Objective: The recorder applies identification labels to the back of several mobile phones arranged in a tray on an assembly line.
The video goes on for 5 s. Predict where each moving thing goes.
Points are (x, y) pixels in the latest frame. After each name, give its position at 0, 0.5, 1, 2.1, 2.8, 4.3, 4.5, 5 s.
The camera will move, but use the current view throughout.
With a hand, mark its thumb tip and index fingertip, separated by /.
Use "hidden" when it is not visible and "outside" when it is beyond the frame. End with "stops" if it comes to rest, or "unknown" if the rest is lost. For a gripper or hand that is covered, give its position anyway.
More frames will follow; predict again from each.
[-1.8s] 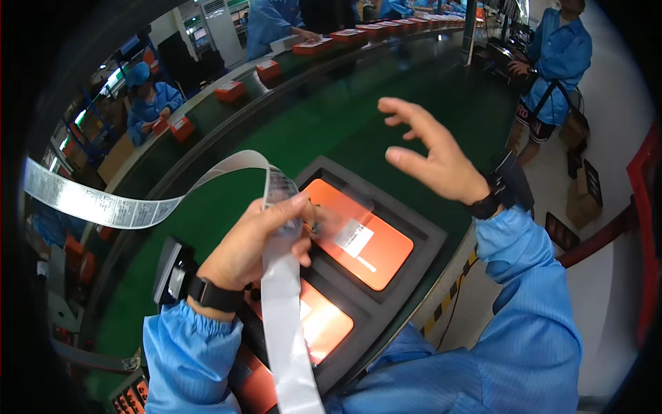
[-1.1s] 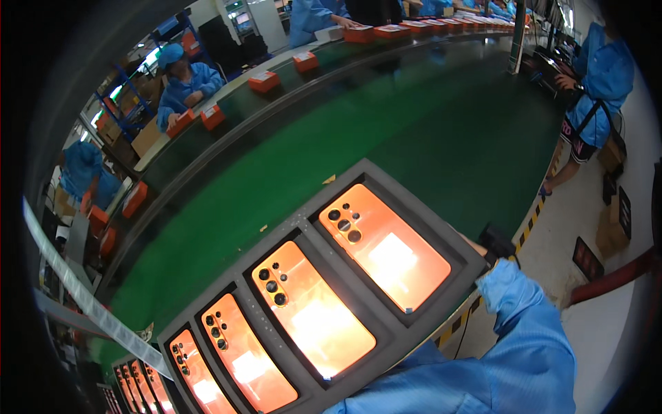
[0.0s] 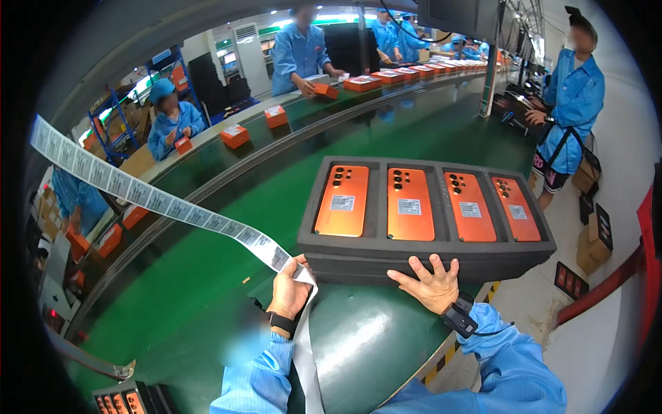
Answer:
long strip of barcode labels: (264, 248) (174, 301) hidden outside (211, 404) (199, 413) (192, 411) outside
black foam tray of four orange phones: (432, 207) (464, 136) (466, 132) hidden hidden hidden hidden hidden
stack of black foam trays: (419, 264) (455, 173) (359, 254) stops
black foam tray of four orange phones: (122, 402) (122, 402) (122, 402) (279, 385) (301, 371) stops
small barcode label: hidden hidden hidden hidden hidden outside outside (244, 403)
left hand: (291, 258)/(302, 256) (192, 361)/(202, 353) unknown
right hand: (412, 273)/(387, 269) (436, 181)/(428, 160) (286, 216)/(288, 190) (375, 317)/(339, 279) outside outside outside (250, 397)/(240, 391)

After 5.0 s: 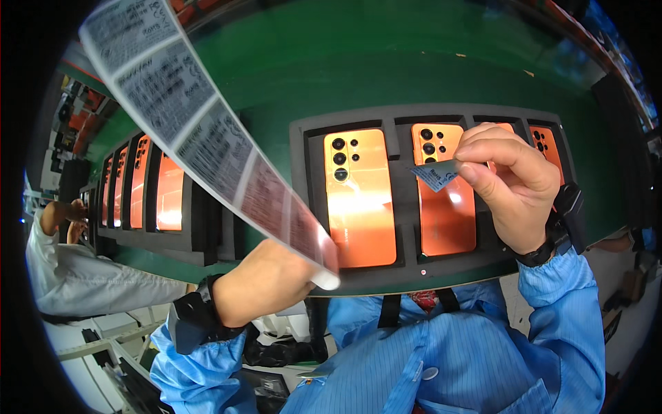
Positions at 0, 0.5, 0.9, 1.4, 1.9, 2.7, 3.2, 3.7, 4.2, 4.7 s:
long strip of barcode labels: (243, 181) (379, 107) (361, 81) (346, 77) (410, 3) (320, 65) (313, 70) stops
small barcode label: (437, 174) (460, 149) (424, 147) (420, 143) (445, 143) (357, 205) (344, 204) stops
left hand: (313, 268)/(324, 257) (356, 264)/(363, 250) (346, 269)/(370, 248) (353, 253)/(361, 239) (366, 136)/(366, 127) (335, 91)/(336, 91) (330, 91)/(329, 96) (332, 91)/(329, 97) unknown
right hand: (458, 169)/(460, 150) (469, 141)/(469, 144) (439, 140)/(440, 145) (435, 137)/(435, 140) (452, 130)/(453, 135) (367, 196)/(374, 190) (353, 194)/(357, 188) (353, 195)/(359, 190) (352, 196)/(360, 191) (355, 200)/(359, 192)

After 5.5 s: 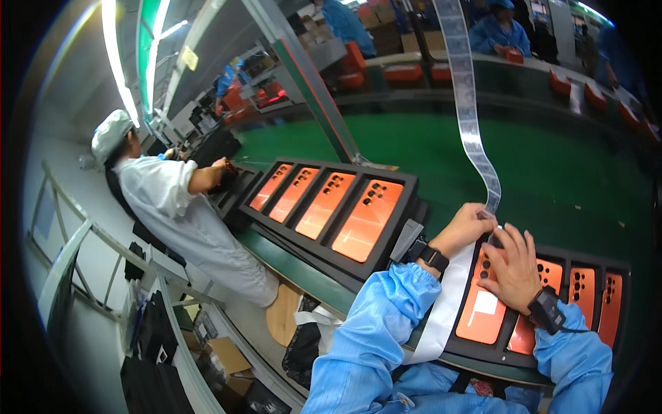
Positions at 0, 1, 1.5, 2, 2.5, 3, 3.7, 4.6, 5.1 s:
long strip of barcode labels: (491, 191) (461, 262) (470, 228) (499, 229) (464, 269) (564, 242) (528, 211) stops
small barcode label: hidden (458, 328) (517, 317) (598, 285) (588, 280) (576, 278) (534, 310) stops
left hand: (495, 222)/(495, 223) (460, 301)/(478, 298) (485, 262)/(493, 251) (497, 341)/(509, 336) (502, 348)/(507, 339) (530, 281)/(536, 277) (538, 228)/(537, 234) stops
right hand: (483, 285)/(487, 247) (470, 331)/(472, 323) (522, 322)/(530, 304) (603, 289)/(607, 275) (593, 283)/(591, 277) (581, 280)/(576, 282) (537, 306)/(539, 304) stops

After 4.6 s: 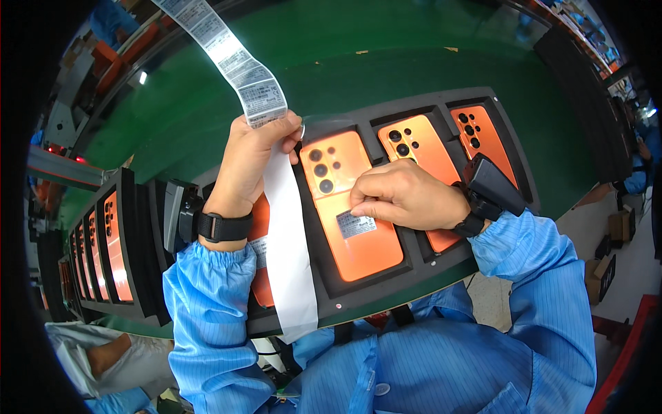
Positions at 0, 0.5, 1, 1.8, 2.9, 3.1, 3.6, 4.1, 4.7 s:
long strip of barcode labels: (264, 103) (264, 102) (262, 103) (232, 169) (185, 133) (240, 113) (309, 163) (272, 225) (255, 247)
small barcode label: hidden hidden hidden hidden (370, 268) (481, 181) (467, 134) (451, 134) (447, 127)
left hand: (296, 116)/(297, 122) (296, 116)/(298, 123) (293, 115)/(296, 118) (292, 277)/(312, 227) (228, 163)/(252, 122) (304, 195)/(316, 119) (412, 257)/(414, 244) (391, 259)/(387, 248) (404, 260)/(405, 250)
right hand: (358, 211)/(365, 206) (359, 212)/(366, 206) (346, 222)/(319, 162) (319, 277)/(296, 225) (395, 264)/(396, 262) (492, 175)/(509, 146) (484, 132)/(482, 123) (470, 133)/(463, 126) (462, 126)/(452, 125)

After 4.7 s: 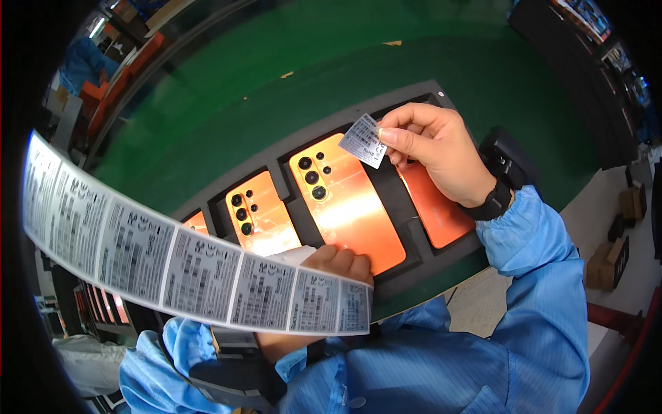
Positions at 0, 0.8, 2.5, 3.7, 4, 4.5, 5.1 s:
long strip of barcode labels: (207, 277) (242, 112) (254, 103) (212, 111) (219, 151) (195, 209) (127, 143)
small barcode label: (364, 141) (355, 228) stops
small barcode label: hidden hidden hidden hidden hidden (229, 268) (416, 155)
left hand: (352, 282)/(351, 271) (281, 120)/(283, 127) (296, 133)/(293, 141) (297, 132)/(290, 107) (262, 194)/(281, 176) (205, 232)/(243, 207) (133, 131)/(177, 92)
right hand: (385, 135)/(378, 134) (355, 218)/(364, 212) (339, 230)/(304, 184) (380, 240)/(378, 235) (262, 208)/(238, 171) (265, 261)/(243, 253) (469, 147)/(460, 117)

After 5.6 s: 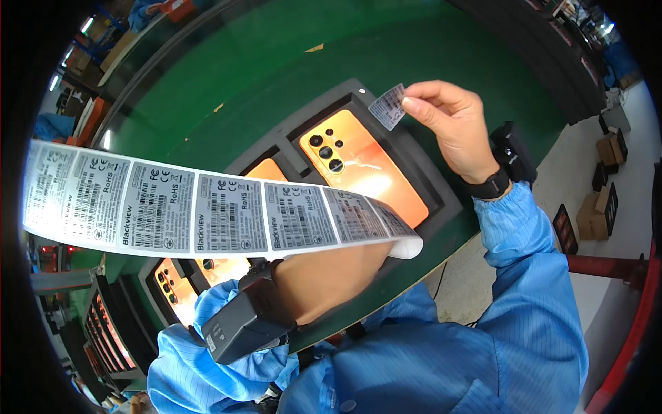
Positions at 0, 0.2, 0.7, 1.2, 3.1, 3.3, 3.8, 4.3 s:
long strip of barcode labels: (248, 215) (236, 233) (194, 289) (262, 128) (223, 159) (227, 155) (236, 152) (231, 158)
small barcode label: (388, 107) (374, 121) (337, 159) (391, 132) (375, 279) (377, 277) (385, 273) (372, 275)
left hand: (378, 242)/(370, 235) (379, 248)/(373, 241) (366, 252)/(364, 241) (383, 247)/(387, 232) (265, 161)/(265, 169) (269, 156)/(272, 168) (279, 152)/(278, 161) (271, 158)/(274, 167)
right hand: (408, 103)/(399, 96) (386, 124)/(379, 120) (356, 159)/(349, 154) (401, 137)/(389, 138) (372, 265)/(385, 262) (374, 264)/(387, 261) (382, 260)/(394, 257) (376, 278)/(383, 258)

